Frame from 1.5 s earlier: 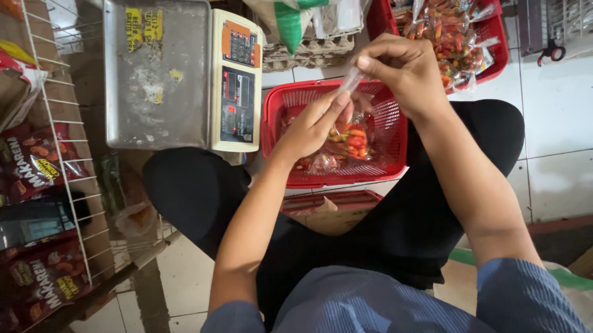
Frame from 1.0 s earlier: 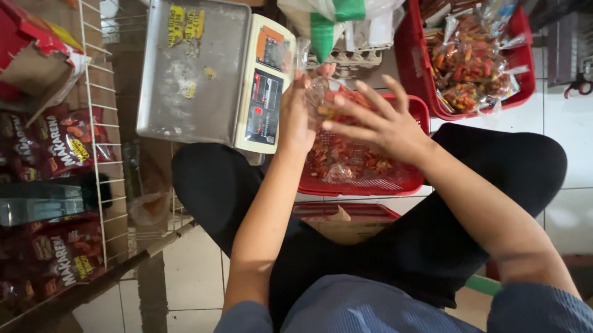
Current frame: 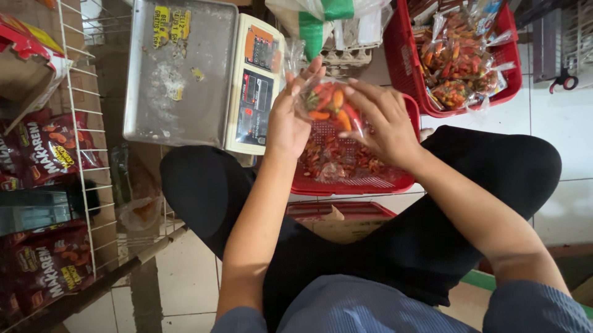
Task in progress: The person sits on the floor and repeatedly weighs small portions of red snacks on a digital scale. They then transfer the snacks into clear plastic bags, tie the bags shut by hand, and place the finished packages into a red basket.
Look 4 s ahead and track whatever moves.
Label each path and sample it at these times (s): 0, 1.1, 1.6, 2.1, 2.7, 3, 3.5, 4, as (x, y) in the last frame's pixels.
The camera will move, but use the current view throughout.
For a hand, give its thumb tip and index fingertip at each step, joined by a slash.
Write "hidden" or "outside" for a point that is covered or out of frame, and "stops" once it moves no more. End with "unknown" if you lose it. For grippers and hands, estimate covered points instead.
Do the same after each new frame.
small knotted clear bag of chilies: (330, 105) (337, 115) (364, 134) (371, 137) (373, 135) (373, 134) (359, 138) (366, 82)
left hand: (290, 76)/(311, 65) (321, 88)/(326, 114) (363, 128)/(362, 119) (359, 120)/(351, 113) (359, 116)/(354, 112) (356, 114)/(356, 111) (360, 127)/(361, 117) (328, 97)/(330, 89)
right hand: (350, 123)/(360, 82) (361, 134)/(356, 86) (364, 105)/(363, 104) (382, 103)/(381, 105) (389, 104)/(385, 104) (387, 106)/(389, 105) (393, 99)/(389, 101) (346, 110)/(340, 106)

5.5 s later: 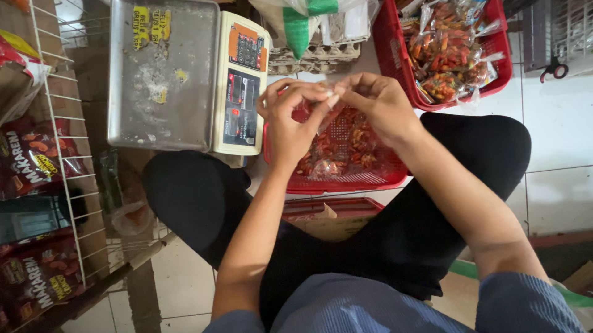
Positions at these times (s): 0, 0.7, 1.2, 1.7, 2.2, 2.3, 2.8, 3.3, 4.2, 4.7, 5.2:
small knotted clear bag of chilies: (310, 109) (342, 129) (333, 140) (329, 134) (327, 143) (327, 142) (339, 138) (354, 127) (361, 121) (352, 127) (356, 131)
left hand: (333, 101)/(326, 100) (336, 115)/(329, 107) (338, 117)/(332, 108) (334, 110)/(332, 104) (334, 117)/(331, 112) (334, 117)/(330, 113) (345, 115)/(340, 106) (356, 106)/(355, 99) (364, 119)/(351, 116) (356, 119)/(364, 112) (363, 120)/(369, 111)
right hand: (341, 91)/(338, 88) (347, 95)/(340, 90) (346, 115)/(342, 107) (349, 108)/(344, 106) (345, 116)/(343, 104) (343, 114)/(341, 103) (354, 104)/(353, 102) (362, 94)/(367, 92) (372, 82)/(378, 82) (365, 90)/(369, 91) (380, 80)/(384, 87)

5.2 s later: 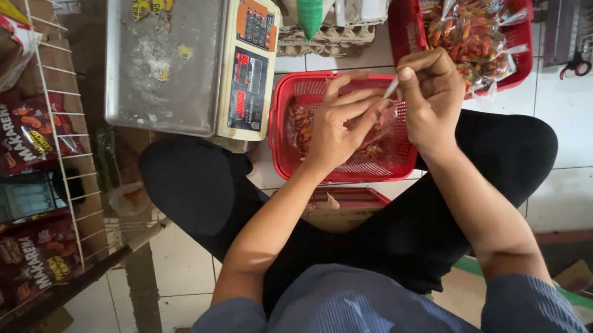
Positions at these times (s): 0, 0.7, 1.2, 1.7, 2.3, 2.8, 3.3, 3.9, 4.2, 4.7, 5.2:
small knotted clear bag of chilies: (372, 120) (355, 102) (355, 115) (344, 108) (347, 97) (371, 115) (400, 75) (459, 39) hidden hidden hidden
left hand: (381, 109)/(388, 100) (374, 112)/(358, 76) (350, 93)/(348, 67) (345, 95)/(339, 84) (336, 90)/(331, 87) (359, 102)/(354, 95) (373, 99)/(376, 93) (365, 93)/(370, 86) (356, 91)/(360, 82) (317, 104)/(321, 98) (294, 99)/(299, 92)
right hand: (404, 67)/(407, 74) (394, 70)/(387, 56) (366, 122)/(360, 87) (365, 99)/(362, 74) (373, 82)/(371, 76) (366, 123)/(372, 89) (432, 77)/(428, 86) (427, 69)/(414, 64) (404, 86)/(401, 75) (357, 108)/(354, 100) (333, 153)/(327, 133)

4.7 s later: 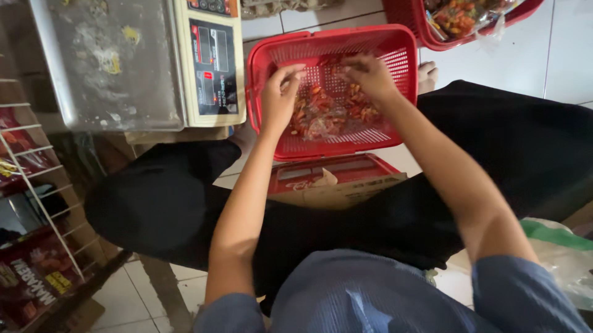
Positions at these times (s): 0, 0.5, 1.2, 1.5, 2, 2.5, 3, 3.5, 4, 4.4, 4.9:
open clear bag of chilies: (320, 116) (320, 116) (318, 111) (313, 119) (309, 76) (326, 93) (264, 101) (152, 54) (95, 42) stops
left hand: (299, 74)/(302, 66) (272, 71)/(277, 62) (276, 68)/(283, 58) (276, 73)/(285, 60) (300, 98)/(273, 50) (324, 126)/(317, 80) (260, 131)/(247, 90) (109, 45)/(127, 30) (67, 37)/(58, 31) (52, 33)/(66, 22) (71, 32)/(81, 21)
right hand: (348, 70)/(344, 62) (328, 123)/(319, 102) (328, 138)/(324, 129) (328, 114)/(324, 107) (336, 82)/(328, 73) (409, 26)/(405, 6) (298, 66)/(292, 76) (176, 16)/(175, 23) (129, 13)/(123, 4) outside outside

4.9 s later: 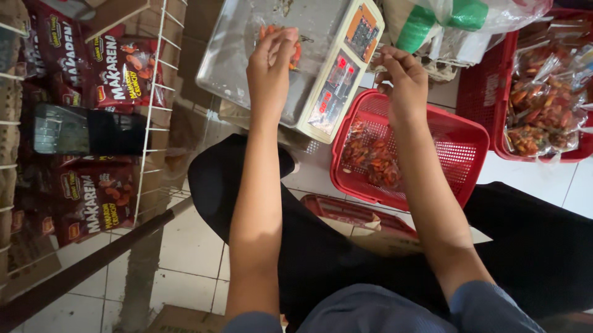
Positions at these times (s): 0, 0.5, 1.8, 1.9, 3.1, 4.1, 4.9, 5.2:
open clear bag of chilies: (292, 50) (292, 50) (433, 157) (428, 158) (423, 150) (297, 65) (310, 72) (310, 72)
left hand: (289, 38)/(293, 32) (281, 36)/(285, 29) (435, 146)/(422, 138) (432, 144)/(420, 134) (427, 136)/(415, 132) (269, 41)/(271, 26) (289, 47)/(296, 37) (295, 46)/(302, 36)
right hand: (390, 57)/(385, 52) (347, 56)/(343, 57) (434, 158)/(434, 149) (426, 159)/(425, 156) (436, 154)/(428, 151) (343, 56)/(338, 48) (394, 78)/(393, 69) (349, 96)/(354, 92)

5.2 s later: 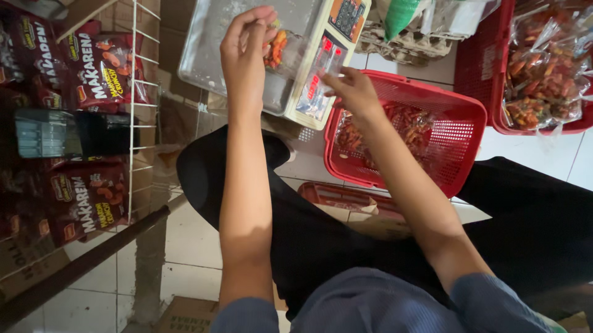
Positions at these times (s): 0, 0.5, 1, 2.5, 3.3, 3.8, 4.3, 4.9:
open clear bag of chilies: (281, 51) (422, 128) (454, 111) (405, 132) (467, 161) outside outside (418, 124)
left hand: (259, 24)/(266, 12) (379, 99)/(407, 83) (442, 140)/(443, 89) (409, 116)/(399, 109) (459, 149)/(455, 146) (551, 241)/(571, 207) (561, 223)/(574, 194) (298, 44)/(323, 43)
right hand: (327, 73)/(333, 68) (462, 40)/(466, 16) (523, 94)/(522, 73) (427, 123)/(415, 119) (508, 148)/(490, 146) outside outside (442, 90)/(435, 91)

